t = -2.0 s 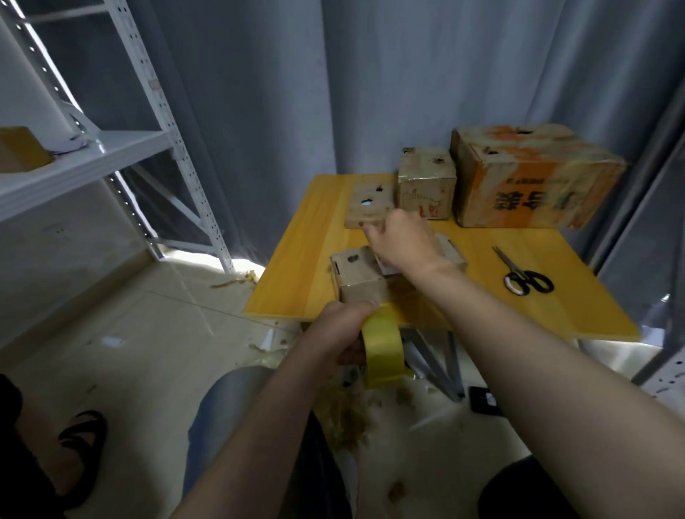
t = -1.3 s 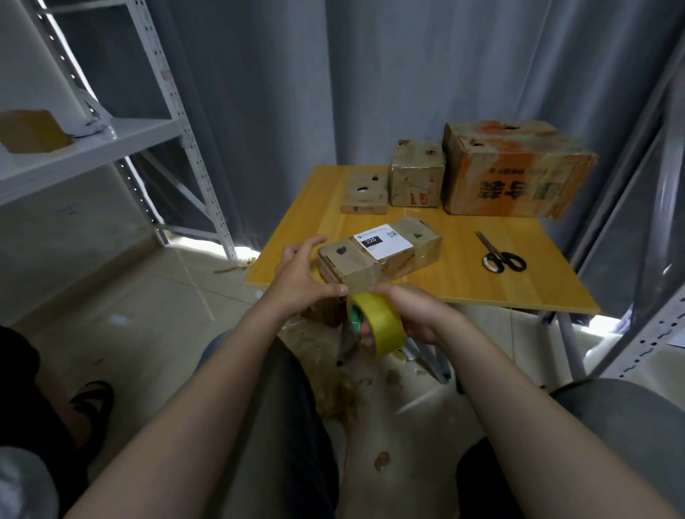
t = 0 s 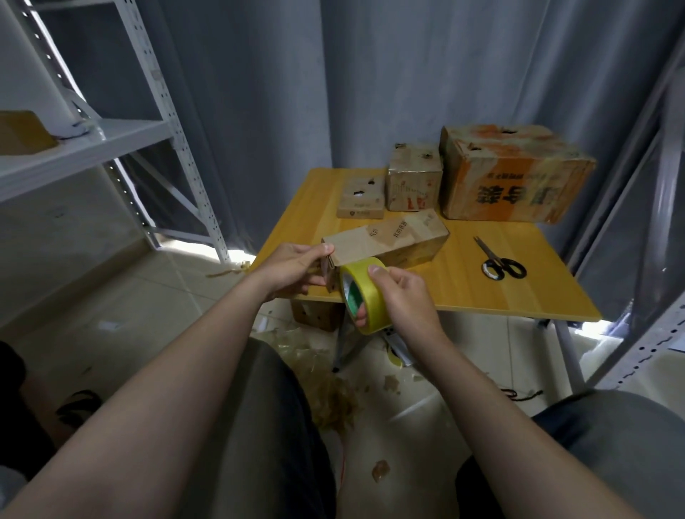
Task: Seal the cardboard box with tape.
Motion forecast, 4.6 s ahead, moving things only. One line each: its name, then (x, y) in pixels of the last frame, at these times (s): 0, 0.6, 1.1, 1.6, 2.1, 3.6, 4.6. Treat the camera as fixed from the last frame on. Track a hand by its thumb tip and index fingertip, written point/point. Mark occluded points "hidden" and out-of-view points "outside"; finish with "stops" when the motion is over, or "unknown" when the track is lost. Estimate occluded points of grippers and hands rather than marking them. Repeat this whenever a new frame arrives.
yellow tape roll: (364, 295) (356, 264) (357, 292) (357, 299) (360, 331) (358, 309) (356, 311)
left hand: (334, 245)/(333, 259) (329, 253)/(326, 222) (326, 233)/(325, 217) (322, 232)/(332, 233) (323, 236)/(334, 254) (341, 253)/(338, 244) (337, 229)/(327, 246)
right hand: (371, 266)/(362, 285) (357, 242)/(344, 253) (357, 252)/(348, 280) (356, 272)/(349, 294) (361, 288)/(353, 321) (365, 286)/(354, 319) (356, 281)/(346, 303)

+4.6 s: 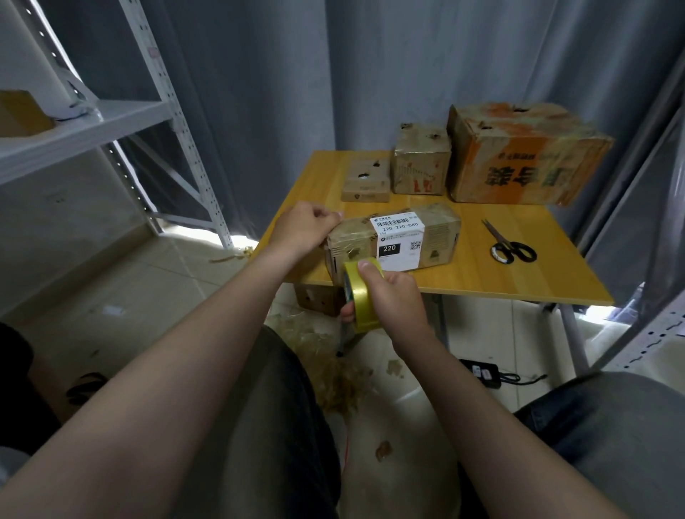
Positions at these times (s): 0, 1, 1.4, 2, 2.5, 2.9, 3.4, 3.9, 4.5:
yellow tape roll: (362, 294) (363, 316) (359, 309) (352, 329) (358, 330) (358, 329) (364, 318) (362, 320) (362, 325)
long cardboard box with white label: (393, 241) (400, 237) (407, 252) stops
black-handled scissors: (506, 244) (506, 244) (506, 244) (506, 244) (506, 244) (506, 242) (505, 241) (421, 228) (419, 271)
left hand: (342, 211)/(331, 229) (351, 212)/(357, 222) (366, 220)/(365, 234) (358, 207)/(355, 217) (357, 282)/(361, 295) (365, 290)/(369, 282) (369, 278)/(374, 268) (371, 277)/(372, 281) (373, 280)/(377, 286)
right hand: (362, 264)/(352, 287) (377, 279)/(355, 318) (373, 277)/(350, 303) (362, 288)/(350, 311) (359, 288)/(361, 308) (484, 219)/(484, 246) (498, 250)/(521, 254) (432, 245)/(430, 247) (426, 284)/(436, 281)

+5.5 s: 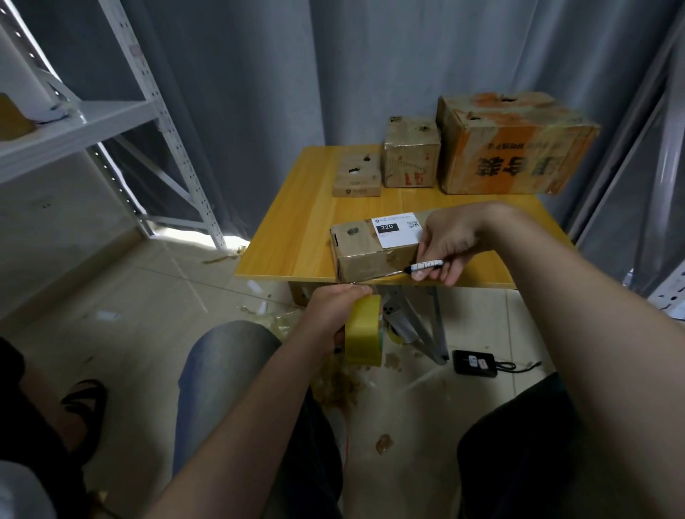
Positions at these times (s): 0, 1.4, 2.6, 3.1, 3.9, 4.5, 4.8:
yellow tape roll: (364, 330) (404, 316) (401, 226) (461, 182) (501, 201) stops
long cardboard box with white label: (385, 245) (385, 245) (385, 245) (385, 245) (385, 143) (390, 145) (396, 142)
black-handled scissors: (407, 271) (482, 239) hidden (491, 222) stops
left hand: (371, 285)/(373, 288) (410, 270)/(421, 273) (379, 187)/(382, 188) (450, 168)/(433, 129) (404, 143)/(352, 134) (409, 141)/(367, 153) (412, 144)/(373, 147)
right hand: (417, 281)/(420, 278) (484, 241)/(499, 245) (401, 188)/(404, 182) (452, 167)/(484, 132) (427, 115)/(426, 128) (415, 132)/(419, 143) (428, 130)/(422, 140)

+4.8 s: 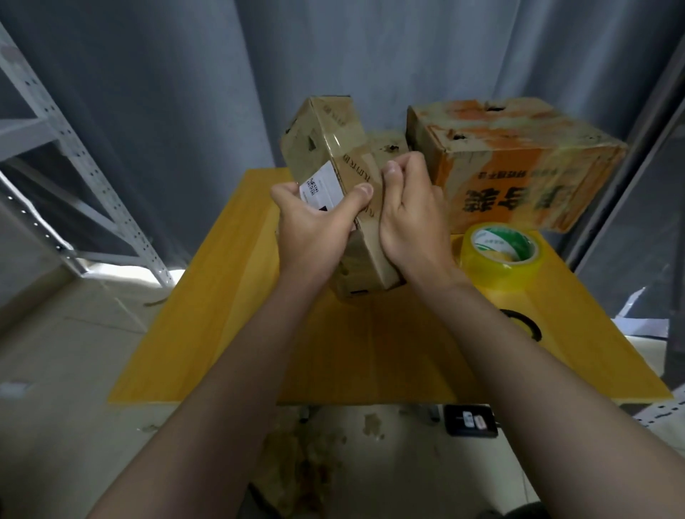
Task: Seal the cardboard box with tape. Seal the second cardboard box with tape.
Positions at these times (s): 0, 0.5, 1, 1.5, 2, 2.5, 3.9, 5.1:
long cardboard box with white label: (342, 193) (344, 179) (347, 187) (371, 197) (336, 176) (322, 189) (347, 199) (264, 167)
left hand: (371, 187)/(314, 190) (347, 179)/(306, 172) (367, 186)/(332, 182) (374, 192)/(354, 182) (331, 184)/(312, 178) (359, 192)/(268, 177) (342, 195)/(304, 183) (238, 166)/(234, 157)
right hand: (394, 163)/(387, 177) (401, 171)/(371, 197) (384, 171)/(389, 189) (444, 154)/(436, 215) (365, 208)/(391, 175) (379, 172)/(368, 186) (400, 170)/(404, 174) (289, 220)/(304, 271)

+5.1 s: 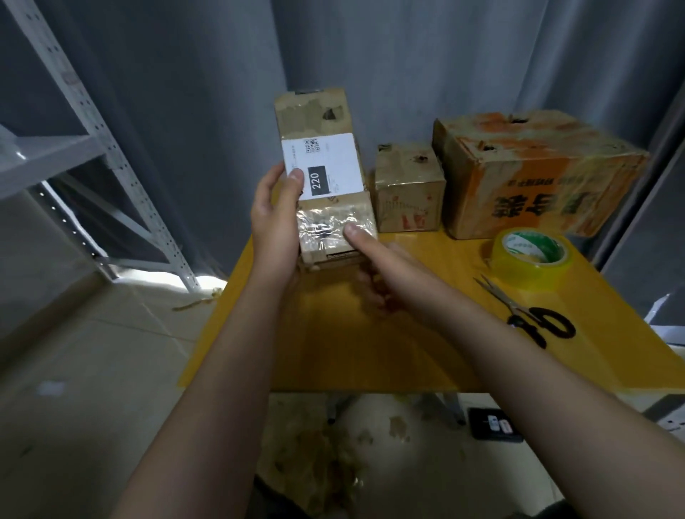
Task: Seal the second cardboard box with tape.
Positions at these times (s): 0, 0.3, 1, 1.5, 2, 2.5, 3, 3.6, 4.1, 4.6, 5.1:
long cardboard box with white label: (324, 177) (278, 176) (288, 208) stops
flat cardboard box with two holes: (335, 215) (335, 215) (335, 215) (341, 229) (384, 309) (383, 287) (382, 281) (385, 284) (388, 284) (390, 284) (376, 292)
left hand: (297, 177)/(289, 169) (218, 183)/(238, 189) (269, 217)/(277, 217) (304, 230)/(297, 219) (342, 267)/(334, 253) (355, 267)/(327, 254) (354, 273)/(337, 261) (350, 276)/(338, 261) (348, 272)/(348, 256) (340, 272)/(331, 248) (348, 278)/(339, 274)
right hand: (346, 223)/(355, 270) (284, 199)/(277, 231) (301, 227)/(299, 241) (328, 268)/(343, 251) (360, 331)/(399, 307) (411, 291)/(397, 258) (390, 283)/(379, 263) (398, 288)/(384, 260) (399, 287)/(390, 256) (387, 295)/(396, 248) (386, 281)/(403, 270)

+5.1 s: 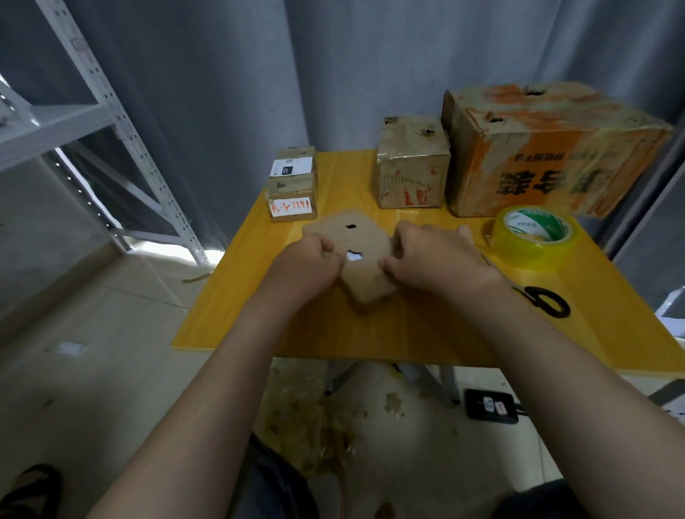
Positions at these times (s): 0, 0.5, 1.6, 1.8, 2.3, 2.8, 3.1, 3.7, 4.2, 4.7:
yellow tape roll: (533, 237) (533, 237) (514, 242) (517, 234) (389, 242) (381, 268) (368, 316) (375, 355) (378, 333) (380, 330)
flat cardboard box with two holes: (354, 255) (364, 279) (395, 268) (256, 366) stops
left hand: (343, 250)/(335, 246) (346, 318)/(362, 242) (374, 257)/(386, 222) (396, 252)/(412, 227) (421, 228)/(403, 271) (378, 229)/(403, 256) (371, 252)/(363, 266) (388, 289)/(405, 333) (389, 270)/(402, 308) (388, 264)/(404, 299)
right hand: (381, 255)/(400, 245) (394, 246)/(390, 233) (518, 237)/(505, 203) (518, 234)/(505, 192) (403, 191)/(399, 182) (382, 196)/(386, 197) (388, 206)/(394, 207) (394, 214)/(398, 219) (392, 226)/(400, 218) (366, 259)/(383, 224)

